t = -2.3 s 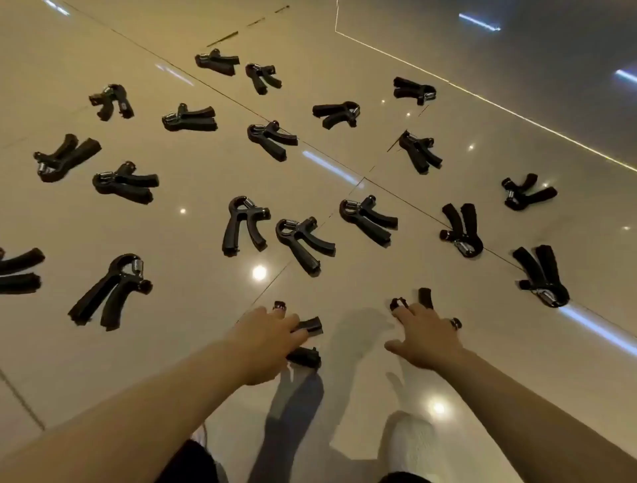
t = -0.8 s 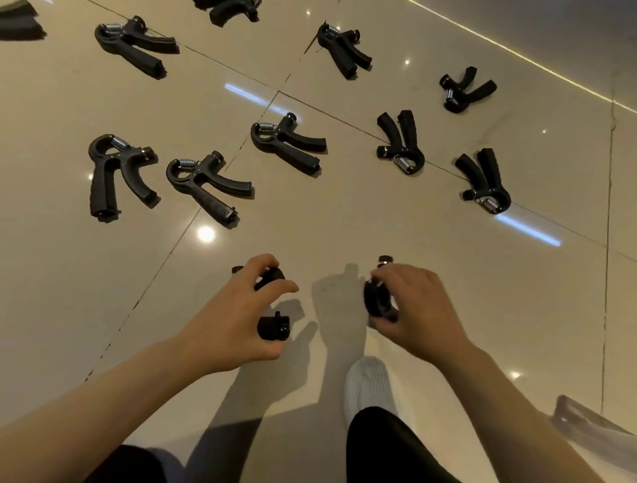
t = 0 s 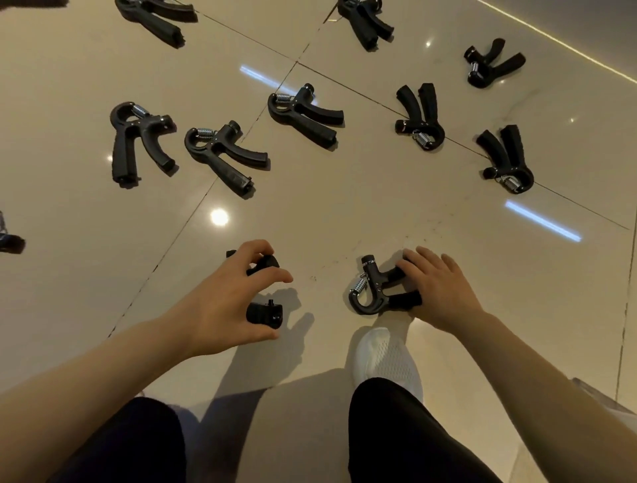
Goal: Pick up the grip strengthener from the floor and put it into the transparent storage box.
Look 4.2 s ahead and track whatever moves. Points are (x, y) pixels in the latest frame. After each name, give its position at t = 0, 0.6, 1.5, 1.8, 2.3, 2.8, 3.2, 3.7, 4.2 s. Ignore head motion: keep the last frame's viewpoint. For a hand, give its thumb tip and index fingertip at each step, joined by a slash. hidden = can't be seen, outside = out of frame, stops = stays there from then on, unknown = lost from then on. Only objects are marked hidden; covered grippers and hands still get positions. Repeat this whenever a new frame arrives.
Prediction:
black grip strengthener: (383, 287) outside outside outside outside outside outside outside (610, 443)
black grip strengthener: (259, 289) outside hidden hidden outside outside outside outside outside
left hand: (282, 332)/(294, 277) outside unknown
right hand: (401, 306)/(395, 260) outside unknown

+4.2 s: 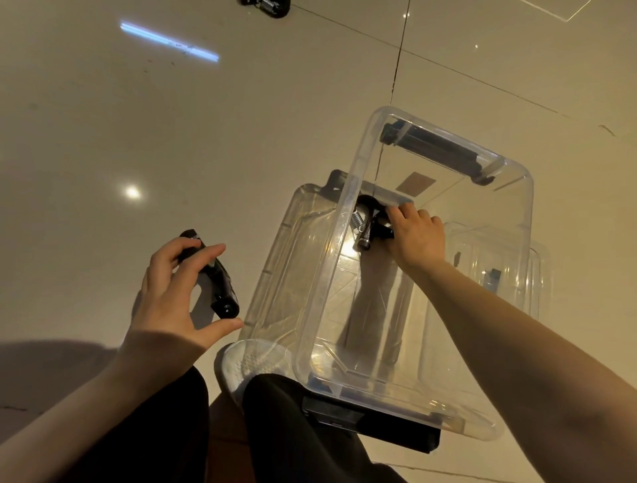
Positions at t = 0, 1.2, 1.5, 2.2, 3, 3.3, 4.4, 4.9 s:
black grip strengthener: (372, 221) (390, 223) stops
black grip strengthener: (213, 275) (278, 204) (330, 211) (381, 289) (360, 289) (359, 265) (365, 260) (366, 263)
left hand: (240, 327)/(222, 247) (318, 310)/(261, 250) (347, 327)/(345, 265) (330, 342)/(344, 287) (327, 349)/(345, 297) (328, 350)/(344, 301) (336, 335)/(340, 303) (333, 336)/(333, 284)
right hand: (394, 232)/(392, 211) (305, 218)/(311, 221) (342, 238)/(352, 214) (393, 286)/(396, 278) (347, 307)/(338, 256) (342, 280)/(346, 233) (343, 279)/(361, 233) (341, 280)/(361, 233)

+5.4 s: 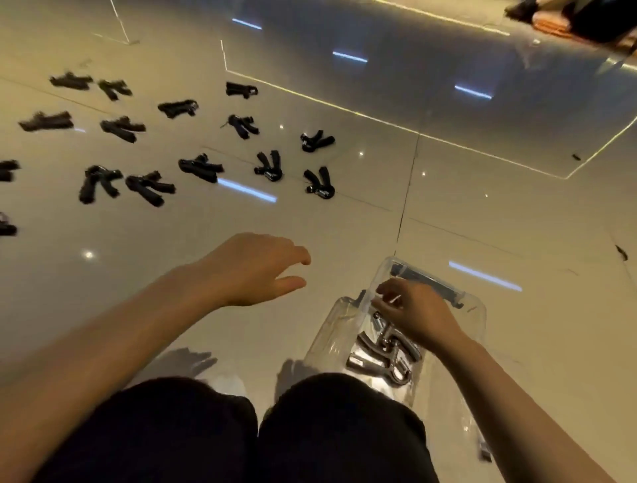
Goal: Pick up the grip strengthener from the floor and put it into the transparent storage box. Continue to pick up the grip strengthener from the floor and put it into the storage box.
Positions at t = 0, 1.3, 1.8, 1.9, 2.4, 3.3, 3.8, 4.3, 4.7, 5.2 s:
black grip strengthener: (6, 225) (6, 225) (6, 225) (6, 225) (6, 225) outside outside outside outside (35, 158)
black grip strengthener: (7, 170) (7, 170) (7, 170) (7, 170) (7, 170) outside outside outside outside (45, 180)
left hand: (307, 274)/(315, 250) outside outside outside outside outside outside outside outside outside
right hand: (369, 298)/(373, 291) outside outside outside outside outside outside outside outside outside

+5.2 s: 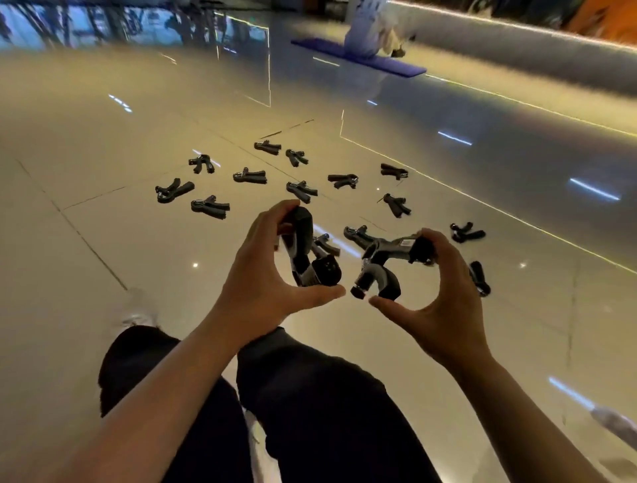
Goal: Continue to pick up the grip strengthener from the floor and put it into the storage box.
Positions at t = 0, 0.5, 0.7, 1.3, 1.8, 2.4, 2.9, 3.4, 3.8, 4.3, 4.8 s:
black grip strengthener: (386, 265) outside outside outside outside outside outside outside outside outside outside
black grip strengthener: (309, 249) outside outside outside outside outside outside outside outside outside outside
right hand: (368, 301)/(414, 232) outside outside outside outside outside outside outside outside outside outside

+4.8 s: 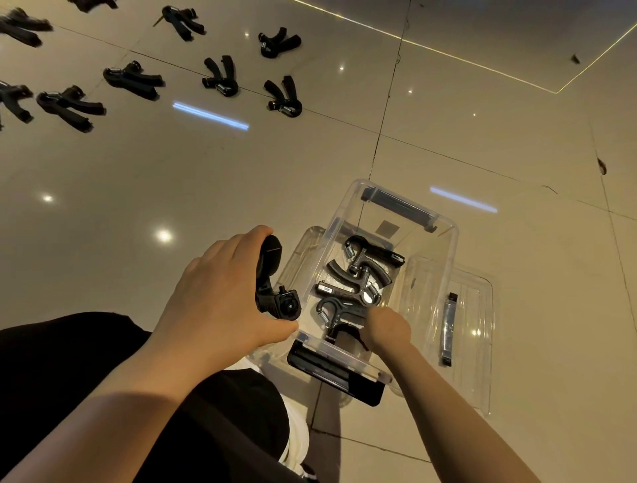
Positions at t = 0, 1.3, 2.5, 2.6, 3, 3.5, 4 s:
black grip strengthener: (341, 321) (340, 323) (358, 338) (354, 339) (333, 325) (328, 327) (336, 332)
black grip strengthener: (274, 281) (279, 280) (279, 279) (275, 281) (263, 277) (271, 273) (260, 281)
left hand: (301, 323)/(281, 229) (305, 319)/(288, 229) (300, 317)/(286, 226) (293, 318)/(281, 230) (281, 315)/(267, 233) (293, 307)/(279, 225) (287, 321)/(267, 235)
right hand: (370, 325)/(369, 323) (361, 309)/(356, 308) (345, 331)/(365, 334) (345, 324)/(364, 336) (341, 332)/(338, 302) (329, 328)/(327, 306) (333, 314)/(330, 298)

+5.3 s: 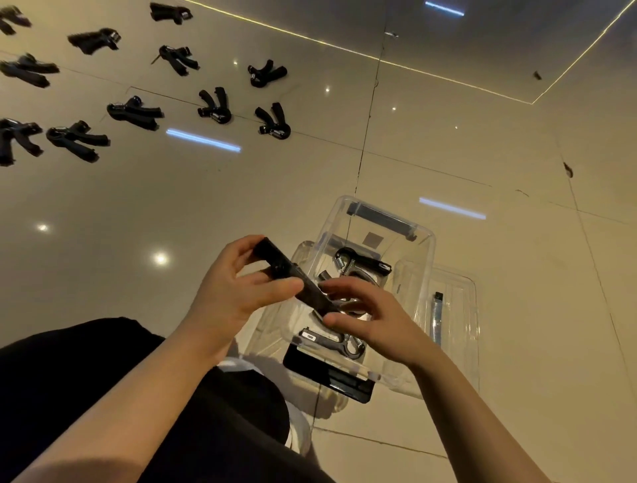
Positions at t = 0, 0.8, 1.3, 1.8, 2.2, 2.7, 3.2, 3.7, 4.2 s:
black grip strengthener: (294, 276) (350, 314) (349, 300) (334, 329) (330, 328) (327, 328) (321, 327) (329, 335) (329, 335)
left hand: (313, 293)/(278, 237) (318, 349)/(322, 269) (301, 310)/(296, 273) (320, 343)/(313, 302) (321, 358)/(307, 313) (320, 365)/(308, 315) (315, 364)/(310, 316) (316, 304)/(312, 286) outside
right hand: (323, 315)/(316, 284) (387, 295)/(379, 290) (366, 298)/(362, 288) (359, 341)/(350, 337) (337, 349)/(342, 323) (338, 345)/(337, 320) (328, 343)/(333, 318) (372, 301)/(365, 290) (93, 231)/(87, 221)

